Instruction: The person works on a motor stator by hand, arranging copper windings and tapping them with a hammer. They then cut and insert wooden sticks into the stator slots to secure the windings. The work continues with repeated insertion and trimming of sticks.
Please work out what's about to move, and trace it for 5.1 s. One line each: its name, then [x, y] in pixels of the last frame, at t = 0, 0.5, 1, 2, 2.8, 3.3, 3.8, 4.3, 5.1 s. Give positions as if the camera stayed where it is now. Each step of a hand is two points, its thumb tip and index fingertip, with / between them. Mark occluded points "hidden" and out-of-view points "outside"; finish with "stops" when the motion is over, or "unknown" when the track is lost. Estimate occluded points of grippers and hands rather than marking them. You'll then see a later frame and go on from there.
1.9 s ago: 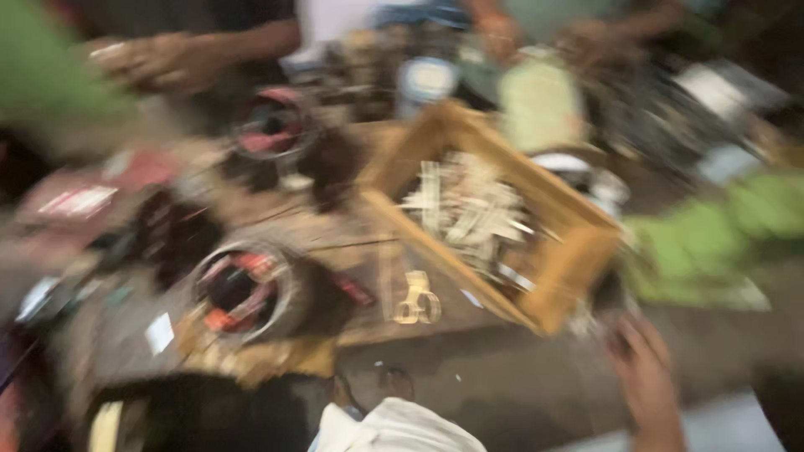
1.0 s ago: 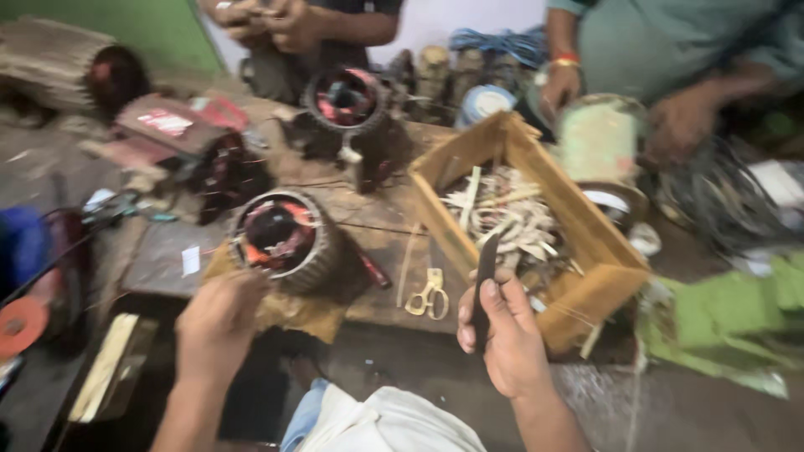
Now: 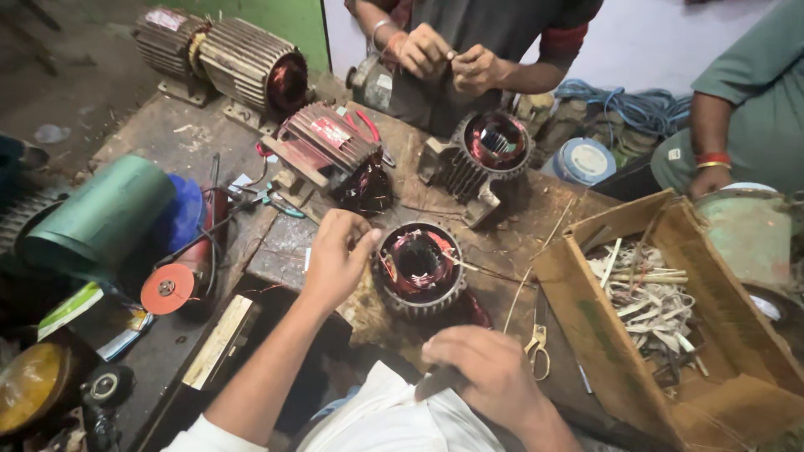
dark flat knife blade: [437, 382] [392, 361] [360, 346] hidden [364, 360] [361, 353] [364, 332] [368, 311] [368, 311]
copper lead wire with cream sleeve: [381, 249] [380, 275] [378, 294] [378, 290] [382, 292] [371, 295] [374, 292] [376, 291] [375, 285]
left hand: [380, 232]/[366, 230] [376, 294]/[386, 310] [353, 356]/[359, 368] [352, 373]/[356, 353] [352, 385]/[355, 367] [329, 387]/[337, 363] [344, 379]/[345, 361] [335, 382]/[338, 365] [349, 360]/[346, 356]
right hand: [439, 376]/[433, 351] [421, 354]/[418, 331] [384, 346]/[384, 336] [388, 345]/[386, 330] [383, 359]/[379, 346] [383, 353]/[382, 339] [386, 350]/[382, 338] [381, 342]/[382, 331] [387, 335]/[386, 325]

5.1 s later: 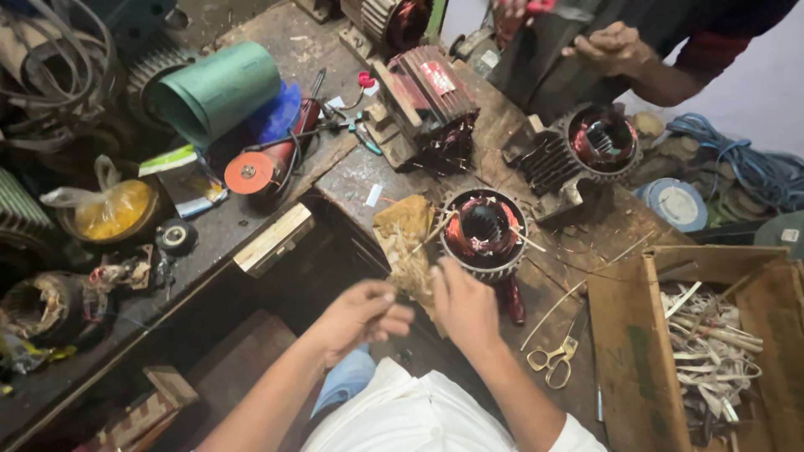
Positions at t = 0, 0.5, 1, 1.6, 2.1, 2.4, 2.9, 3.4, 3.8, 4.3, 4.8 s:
dark flat knife blade: [415, 255] [415, 255] [383, 282] hidden hidden hidden [395, 281] [395, 292] [395, 287] [396, 281] [396, 288]
copper lead wire with cream sleeve: [431, 234] [429, 237] [421, 238] [429, 238] [426, 241] [430, 235] [426, 239] [418, 250] [434, 231] [423, 244] [430, 233]
left hand: [384, 291]/[382, 288] [365, 304]/[372, 290] [356, 305]/[372, 288] [379, 293]/[375, 279] [368, 302]/[377, 287] [370, 300]/[381, 286] [370, 300]/[382, 281] [375, 298]/[377, 292] [393, 297]/[399, 295] [377, 301]/[382, 289] [374, 300]/[383, 289]
right hand: [427, 282]/[428, 273] [410, 286]/[411, 274] [404, 287]/[412, 286] [401, 291]/[405, 282] [403, 281]/[416, 283] [402, 285]/[408, 274] [414, 285]/[419, 274] [401, 289]/[410, 285] [419, 279]/[424, 272] [405, 282]/[410, 272] [420, 279]/[427, 277]

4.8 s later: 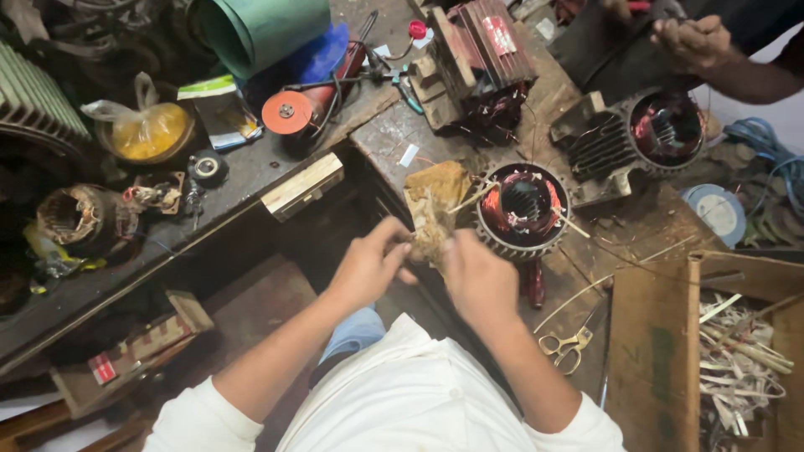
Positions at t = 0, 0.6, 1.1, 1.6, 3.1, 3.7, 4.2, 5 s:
dark flat knife blade: [423, 251] [422, 259] hidden hidden [418, 264] [419, 254] [447, 224] hidden
copper lead wire with cream sleeve: [467, 201] [468, 206] [467, 206] [470, 199] [449, 220] [451, 216] [462, 202] [452, 210]
left hand: [400, 260]/[411, 251] [410, 263]/[411, 258] [399, 259]/[407, 250] [414, 270]/[417, 259] [402, 262]/[400, 254] [393, 265]/[400, 256] [405, 256]/[412, 241] [399, 260]/[401, 254]
right hand: [450, 246]/[457, 245] [427, 262]/[434, 257] [438, 246]/[449, 250] [456, 250]/[464, 248] [426, 267]/[436, 266] [430, 255]/[438, 253] [443, 247]/[451, 253] [422, 246]/[432, 244]

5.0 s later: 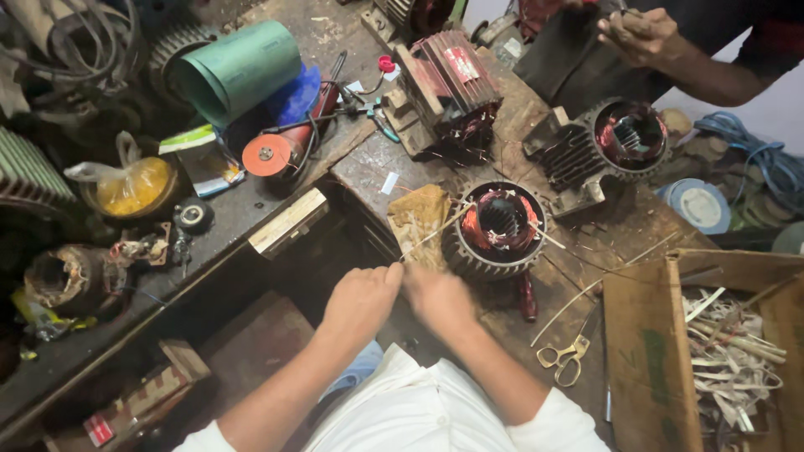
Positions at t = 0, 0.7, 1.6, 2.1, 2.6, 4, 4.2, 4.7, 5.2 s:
dark flat knife blade: hidden hidden hidden [609, 317] [594, 307] [496, 300] [503, 302] [479, 286] [439, 286]
copper lead wire with cream sleeve: [435, 232] [435, 237] [472, 234] [448, 239] [448, 239] [463, 219] [464, 214] [457, 234] [452, 237]
left hand: [387, 286]/[388, 281] [383, 295]/[390, 282] [497, 322]/[505, 296] [443, 300]/[442, 308] [384, 348]/[375, 330] [449, 260]/[465, 239] [448, 262]/[464, 249] [421, 285]/[424, 275] [406, 301]/[404, 296]
right hand: [408, 270]/[418, 267] [413, 271]/[417, 266] [542, 314]/[539, 323] [596, 322]/[590, 327] [580, 315]/[574, 322] [502, 320]/[502, 313] [509, 323]/[509, 316] [484, 308]/[484, 297] [440, 282]/[439, 271]

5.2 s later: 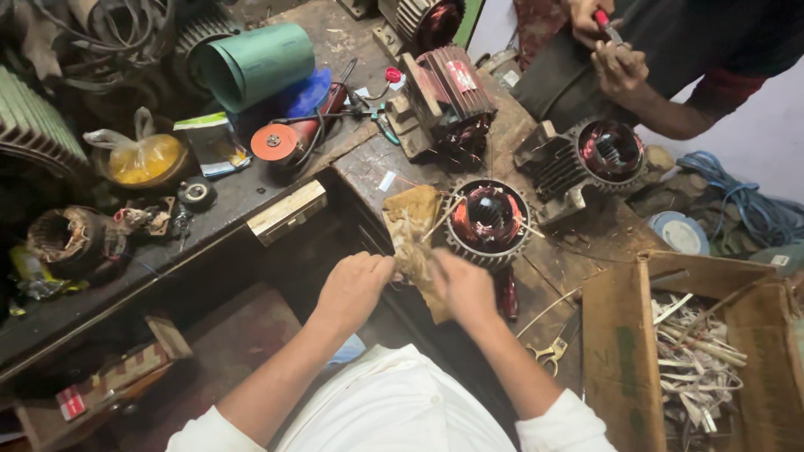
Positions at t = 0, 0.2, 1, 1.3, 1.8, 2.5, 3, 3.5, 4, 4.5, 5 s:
dark flat knife blade: [424, 269] [410, 269] [413, 256] [401, 273] [446, 241] [397, 269] [445, 241] [424, 242] [427, 244] [415, 256] [403, 268]
left hand: [391, 280]/[389, 275] [392, 280]/[391, 276] [376, 279]/[390, 266] [372, 279]/[386, 266] [385, 262]/[391, 258] [371, 278]/[382, 265] [383, 272]/[390, 259] [370, 277]/[383, 265] [381, 279]/[383, 274] [378, 266]/[386, 256] [375, 276]/[384, 268]
right hand: [425, 266]/[424, 256] [421, 269]/[422, 254] [421, 266]/[421, 251] [415, 268]/[416, 251] [435, 260]/[439, 246] [411, 272]/[412, 257] [436, 260]/[439, 252] [416, 268]/[421, 259] [413, 267]/[416, 259] [423, 262]/[428, 253] [411, 264]/[417, 256]

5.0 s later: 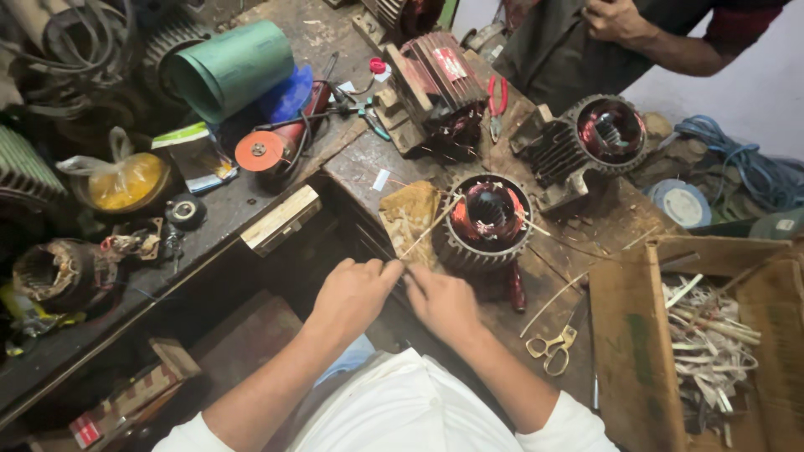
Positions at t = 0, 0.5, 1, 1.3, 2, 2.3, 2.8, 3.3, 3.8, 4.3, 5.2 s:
dark flat knife blade: [407, 272] [454, 233] [422, 254] [406, 265] [422, 243] [439, 242] [403, 264] [400, 266] [398, 267] [443, 235] hidden
copper lead wire with cream sleeve: [430, 227] [438, 213] [430, 224] [441, 222] [438, 217] [446, 212] [431, 225] [445, 211] [429, 225] [444, 209] [441, 217]
left hand: [379, 284]/[387, 275] [394, 267]/[396, 260] [374, 282]/[387, 265] [394, 287]/[397, 280] [375, 282]/[385, 264] [401, 273]/[406, 271] [373, 278]/[389, 261] [400, 269]/[400, 273] [370, 279]/[379, 266] [402, 277]/[406, 277] [395, 283]/[398, 277]
right hand: [415, 268]/[420, 259] [444, 256]/[446, 245] [416, 271]/[419, 260] [416, 275]/[419, 264] [416, 269]/[415, 251] [439, 259]/[439, 245] [417, 267]/[419, 255] [432, 258]/[435, 251] [413, 266]/[416, 257] [441, 254]/[443, 244] [420, 270]/[425, 263]

